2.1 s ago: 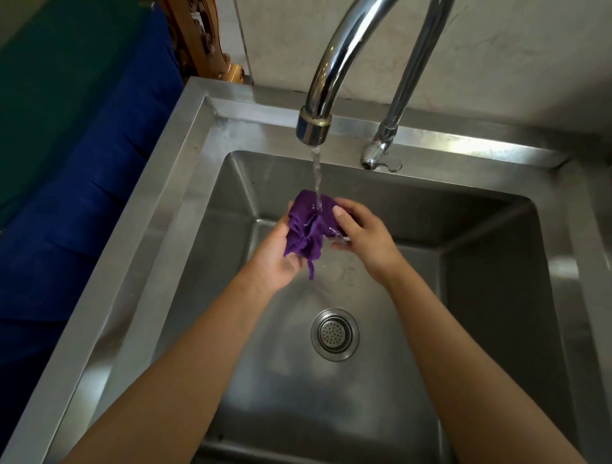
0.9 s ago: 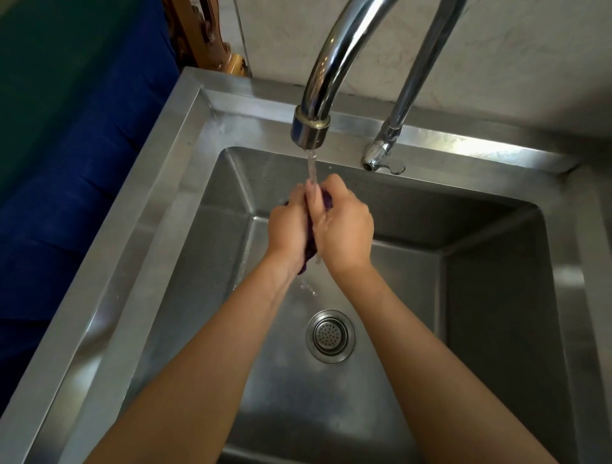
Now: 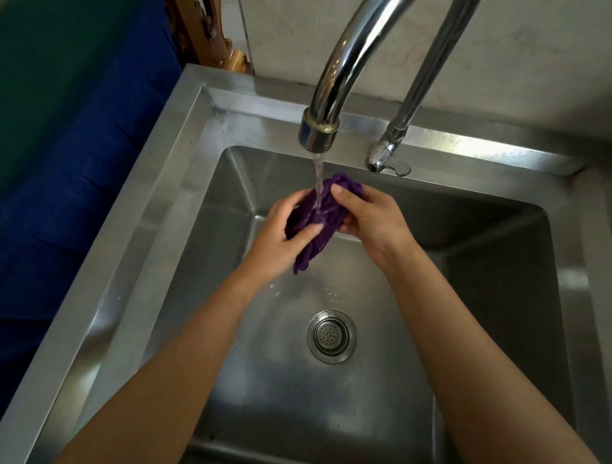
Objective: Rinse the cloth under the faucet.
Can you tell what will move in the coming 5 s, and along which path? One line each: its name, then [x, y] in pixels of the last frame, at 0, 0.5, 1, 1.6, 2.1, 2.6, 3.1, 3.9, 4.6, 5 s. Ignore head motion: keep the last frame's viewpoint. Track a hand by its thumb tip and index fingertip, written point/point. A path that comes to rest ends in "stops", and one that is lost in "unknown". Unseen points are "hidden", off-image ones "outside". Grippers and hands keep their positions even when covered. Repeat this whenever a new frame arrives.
purple cloth: [320, 216] [317, 232] [319, 254] [322, 272] [313, 266] [304, 256] [306, 257] [307, 252] [307, 254] [316, 254]
left hand: [325, 225]/[317, 190] [289, 197]/[301, 198] [313, 200]/[335, 217] [313, 208]/[324, 236] [303, 208]/[321, 221] [290, 234]/[302, 233] [275, 224]/[309, 235] [308, 240]/[315, 240] [305, 225]/[314, 240] [304, 227]/[313, 244]
right hand: [330, 190]/[326, 191] [357, 191]/[348, 189] [328, 206]/[316, 208] [326, 193]/[324, 223] [310, 184]/[315, 211] [315, 234]/[306, 235] [321, 225]/[314, 234] [306, 251]/[311, 246] [287, 244]/[297, 243] [328, 214]/[324, 234]

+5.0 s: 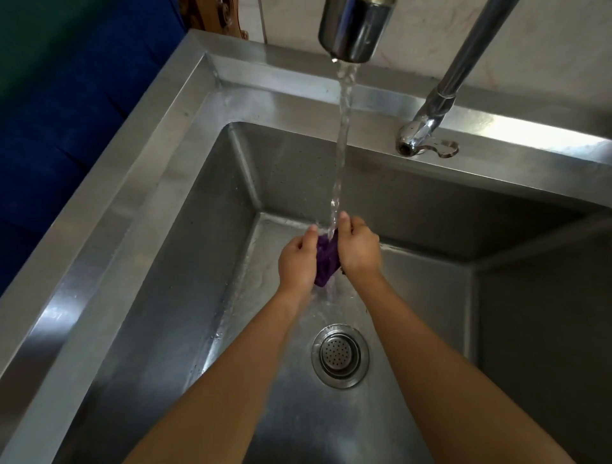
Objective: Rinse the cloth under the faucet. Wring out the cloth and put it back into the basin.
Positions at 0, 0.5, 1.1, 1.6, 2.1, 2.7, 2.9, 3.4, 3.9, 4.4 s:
purple cloth: [327, 257] [312, 255] [314, 258] [312, 244] [328, 252] [338, 252] [334, 244] [334, 240] [334, 242] [344, 249]
left hand: [315, 224]/[325, 245] [316, 225]/[328, 247] [308, 224]/[327, 237] [304, 221]/[314, 226] [313, 218]/[326, 235] [346, 214]/[353, 233] [335, 208]/[348, 221] [333, 203]/[344, 220] [331, 199]/[338, 220] [316, 193]/[328, 228]
right hand: [344, 210]/[337, 235] [315, 206]/[324, 225] [310, 208]/[316, 227] [316, 234]/[313, 229] [342, 206]/[330, 226] [390, 189]/[363, 195] [468, 121]/[416, 144] [416, 125]/[416, 147] [429, 132]/[417, 154] [395, 182]/[375, 189]

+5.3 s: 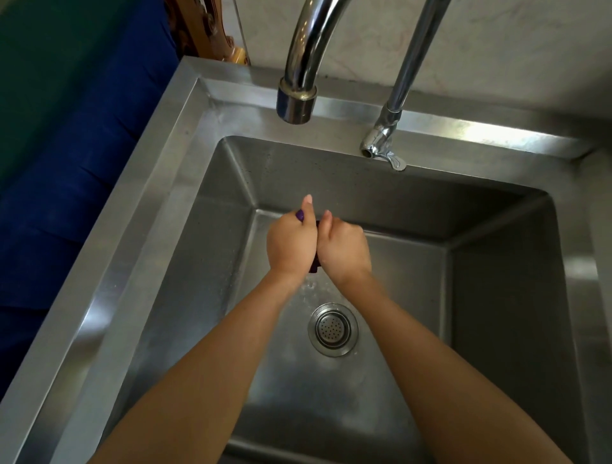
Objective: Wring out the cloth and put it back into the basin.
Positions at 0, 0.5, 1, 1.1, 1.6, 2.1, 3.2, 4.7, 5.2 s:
purple cloth: [316, 247] [319, 238] [313, 249] [313, 254] [323, 241] [313, 238] [321, 249] [320, 248] [315, 269]
left hand: [305, 193]/[311, 237] [303, 201]/[311, 232] [298, 206]/[308, 237] [298, 207]/[304, 241] [323, 258]/[319, 240] [304, 226]/[293, 213] [295, 260]/[300, 242] [304, 212]/[335, 227] [285, 204]/[314, 241]
right hand: [327, 209]/[319, 236] [342, 217]/[337, 216] [327, 241]/[319, 246] [332, 247]/[324, 240] [342, 218]/[328, 215] [346, 224]/[370, 209] [352, 242]/[355, 220] [294, 254]/[299, 210] [317, 210]/[318, 236]

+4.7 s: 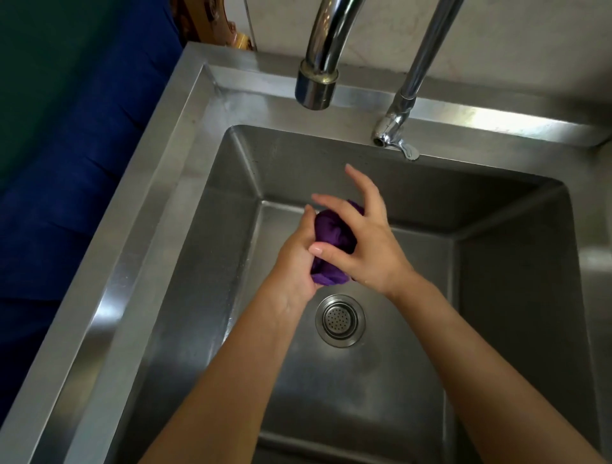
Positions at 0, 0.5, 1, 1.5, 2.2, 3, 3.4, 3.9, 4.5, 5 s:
purple cloth: [332, 239] [326, 260] [331, 233] [321, 221] [323, 216] [323, 221] [347, 228] [418, 224] outside hidden
left hand: [315, 203]/[346, 218] [295, 195]/[325, 233] [316, 176]/[327, 223] [327, 204]/[331, 214] [304, 162]/[310, 206] [302, 194]/[318, 211] [324, 188]/[342, 222] [420, 189]/[411, 210] outside/[599, 183] unknown
right hand: [307, 245]/[310, 201] [328, 201]/[329, 227] [349, 190]/[333, 214] [310, 225]/[308, 189] [337, 184]/[328, 212] [318, 216]/[333, 192] [366, 184]/[364, 207] [441, 182]/[425, 210] outside unknown

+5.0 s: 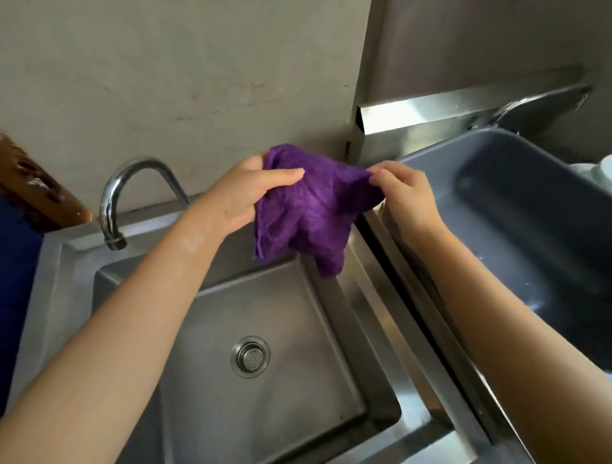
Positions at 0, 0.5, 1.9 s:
purple cloth: [310, 206] [454, 145] [458, 236]
left hand: [306, 179]/[309, 168] [453, 65]/[439, 74] [432, 208]/[425, 212]
right hand: [371, 177]/[358, 185] [514, 126]/[508, 119] [475, 198]/[485, 189]

